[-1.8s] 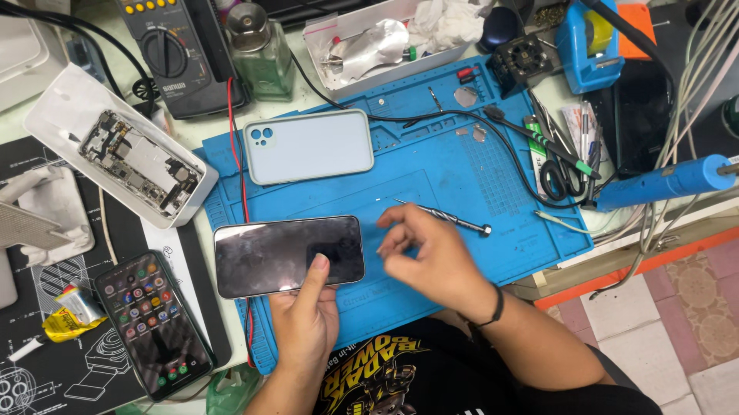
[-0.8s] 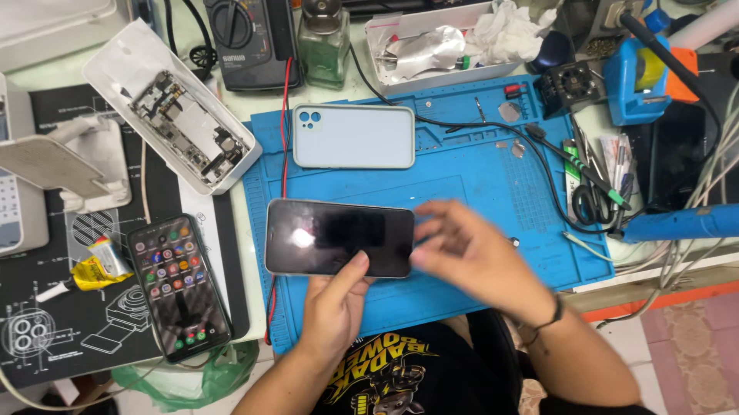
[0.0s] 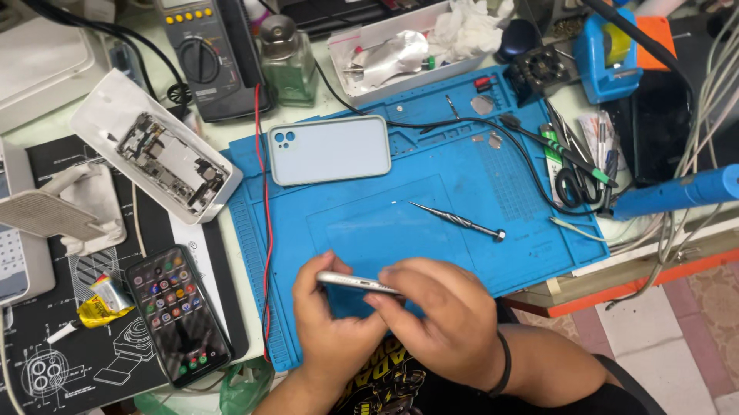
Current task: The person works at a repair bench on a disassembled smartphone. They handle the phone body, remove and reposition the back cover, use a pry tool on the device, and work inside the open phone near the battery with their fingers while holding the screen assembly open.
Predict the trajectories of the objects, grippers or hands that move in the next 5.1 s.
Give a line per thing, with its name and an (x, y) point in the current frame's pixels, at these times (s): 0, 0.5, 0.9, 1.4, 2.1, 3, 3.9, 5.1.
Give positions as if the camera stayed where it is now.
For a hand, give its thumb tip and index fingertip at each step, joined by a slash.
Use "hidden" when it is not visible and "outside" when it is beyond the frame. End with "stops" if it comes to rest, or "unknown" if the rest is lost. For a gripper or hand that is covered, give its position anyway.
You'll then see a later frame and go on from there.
white smartphone with black screen: (360, 288) (360, 314) (355, 309) (356, 297) (377, 281) (383, 284) (373, 292) (349, 296)
thin silver metal pry sheet: (389, 59) (389, 59) (389, 59) (425, 2) (436, 341) (430, 349) (402, 360) (404, 321)
left hand: (398, 294)/(327, 252) (376, 331)/(368, 303) (376, 323)/(368, 297) (376, 309)/(369, 284) (391, 297)/(386, 268) (396, 302)/(396, 272) (389, 305)/(393, 280) (376, 319)/(325, 309)
right hand: (373, 293)/(388, 271) (420, 285)/(428, 273) (407, 57)/(405, 35) (449, 38)/(453, 18) (423, 309)/(412, 296) (423, 311)/(407, 297) (396, 309)/(390, 310) (375, 315)/(369, 292)

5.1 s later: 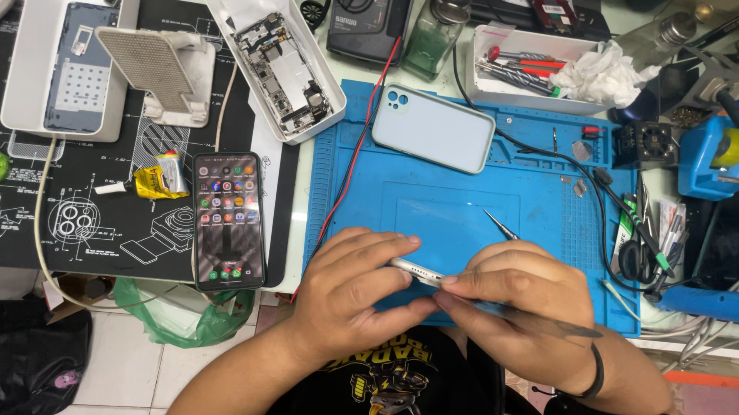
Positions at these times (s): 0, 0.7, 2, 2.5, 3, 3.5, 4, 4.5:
white smartphone with black screen: (420, 274) (416, 279) (425, 281) (417, 282) (426, 286) (424, 281) (362, 275) (344, 278)
thin silver metal pry sheet: (525, 319) (516, 308) (521, 77) stops
left hand: (433, 306)/(401, 276) (435, 322)/(397, 284) (457, 295)/(412, 280) (424, 301)/(401, 283) (433, 302)/(404, 279) (452, 308)/(394, 282) (382, 312)/(333, 283) (346, 306)/(305, 290)
right hand: (437, 302)/(453, 279) (438, 303)/(453, 284) (490, 274)/(489, 251) (421, 316)/(428, 290) (443, 302)/(459, 294) (455, 303)/(473, 292) (404, 306)/(409, 291) (370, 315)/(378, 299)

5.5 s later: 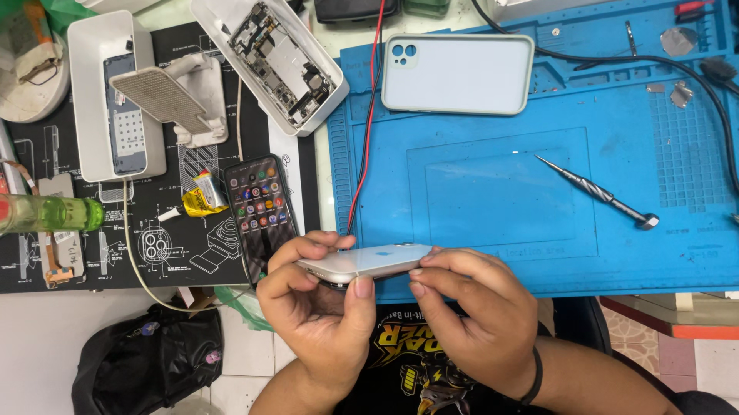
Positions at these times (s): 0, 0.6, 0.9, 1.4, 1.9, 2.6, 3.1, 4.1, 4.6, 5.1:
white smartphone with black screen: (367, 261) (362, 260) (363, 259) (361, 259) (362, 260) (361, 262) (387, 260) (488, 228) (490, 239) (502, 247)
left hand: (365, 278)/(310, 276) (338, 271)/(290, 270) (331, 271)/(285, 270) (329, 270)/(283, 266) (338, 273)/(290, 275) (327, 276)/(282, 275) (402, 274)/(320, 272) (471, 236)/(492, 197) (490, 255)/(472, 225) (488, 262)/(488, 234)
right hand: (416, 278)/(422, 270) (431, 270)/(437, 264) (438, 268)/(444, 263) (436, 272)/(443, 264) (425, 279)/(430, 265) (439, 268)/(443, 264) (467, 278)/(480, 256) (554, 267)/(563, 234) (585, 271)/(584, 251) (583, 269)/(596, 257)

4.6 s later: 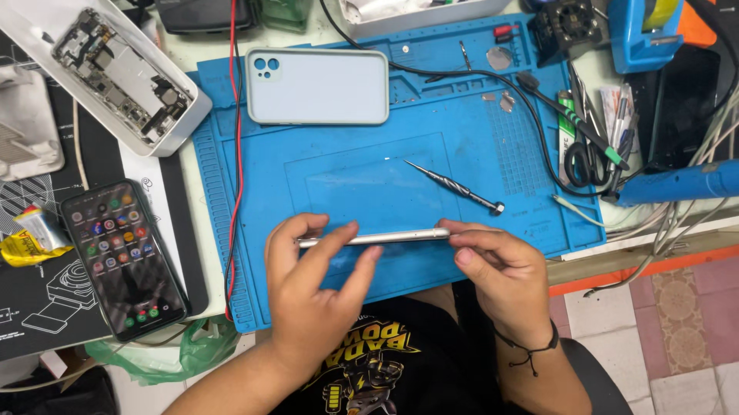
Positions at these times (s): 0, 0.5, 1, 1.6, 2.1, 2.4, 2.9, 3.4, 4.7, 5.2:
white smartphone with black screen: (375, 240) (385, 245) (381, 241) (378, 244) (379, 246) (380, 243) (382, 236) (377, 219) (339, 243) (338, 241)
left hand: (373, 255)/(352, 228) (373, 262)/(367, 235) (335, 248)/(331, 238) (340, 247)/(341, 241) (339, 249)/(344, 244) (305, 255)/(342, 238) (292, 257)/(337, 223) (319, 222)/(333, 196) (343, 283)/(301, 177) (342, 285)/(300, 180)
right hand: (459, 256)/(456, 239) (455, 255)/(462, 242) (440, 248)/(445, 236) (417, 256)/(421, 244) (389, 266)/(390, 253) (358, 271)/(356, 256) (336, 264)/(326, 248) (367, 262)/(345, 204) (365, 292)/(340, 210) (364, 293)/(340, 215)

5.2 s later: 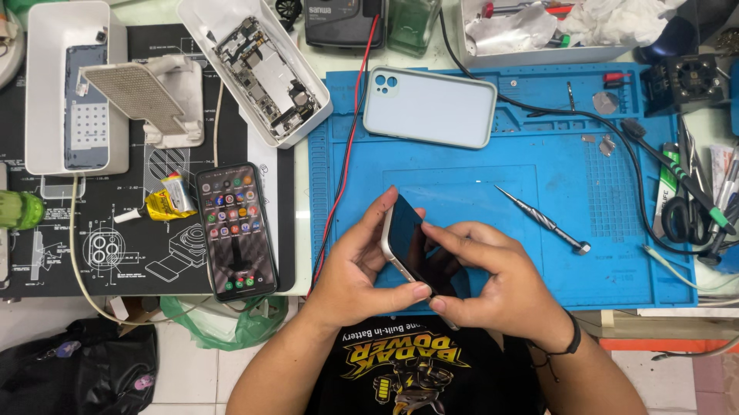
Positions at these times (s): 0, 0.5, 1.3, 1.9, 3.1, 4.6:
white smartphone with black screen: (420, 254) (418, 252) (417, 251) (417, 244) (423, 259) (431, 264)
left hand: (419, 295)/(394, 191) (418, 297)/(399, 201) (418, 295)/(401, 202) (419, 291)/(380, 185) (411, 291)/(418, 221) (413, 271)/(418, 228)
right hand: (436, 307)/(426, 230) (430, 308)/(427, 232) (430, 305)/(427, 232) (440, 292)/(428, 224) (440, 292)/(426, 236) (440, 261)/(428, 225)

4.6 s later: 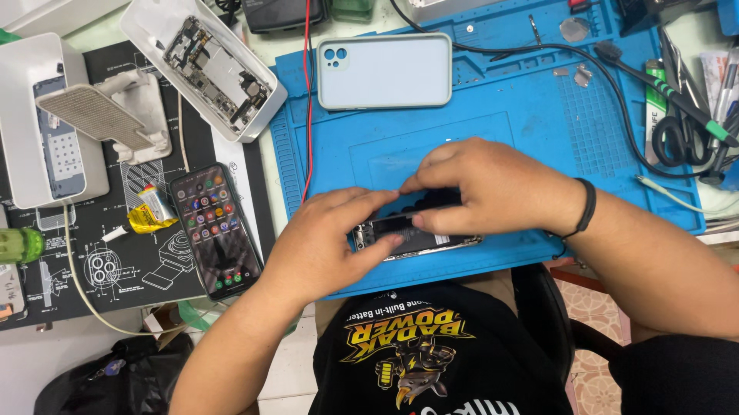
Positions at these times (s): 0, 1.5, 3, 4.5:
left hand: (396, 241)/(394, 198) (378, 186)/(374, 176) (380, 182)/(374, 173) (362, 190)/(357, 176)
right hand: (422, 227)/(406, 194) (465, 263)/(481, 214) (479, 255)/(496, 219) (444, 259)/(441, 202)

